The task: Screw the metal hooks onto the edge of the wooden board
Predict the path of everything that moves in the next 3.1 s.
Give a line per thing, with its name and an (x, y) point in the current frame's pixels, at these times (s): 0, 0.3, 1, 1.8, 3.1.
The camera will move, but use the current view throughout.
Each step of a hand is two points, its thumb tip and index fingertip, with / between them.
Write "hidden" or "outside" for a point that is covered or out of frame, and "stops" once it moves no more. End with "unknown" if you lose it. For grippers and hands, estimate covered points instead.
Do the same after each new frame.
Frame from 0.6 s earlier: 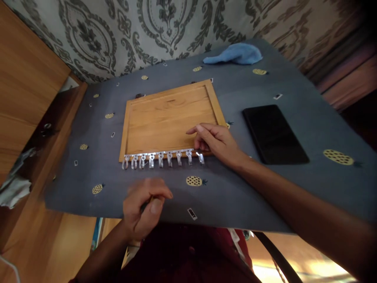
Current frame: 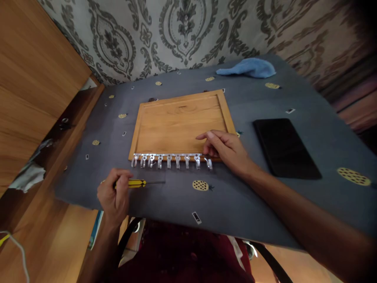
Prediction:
yellow-handled screwdriver: (141, 183) (107, 154) (117, 140) stops
left hand: (123, 174)/(130, 179) (84, 144)/(97, 153) (133, 145)/(133, 142) (165, 171)/(162, 148) outside

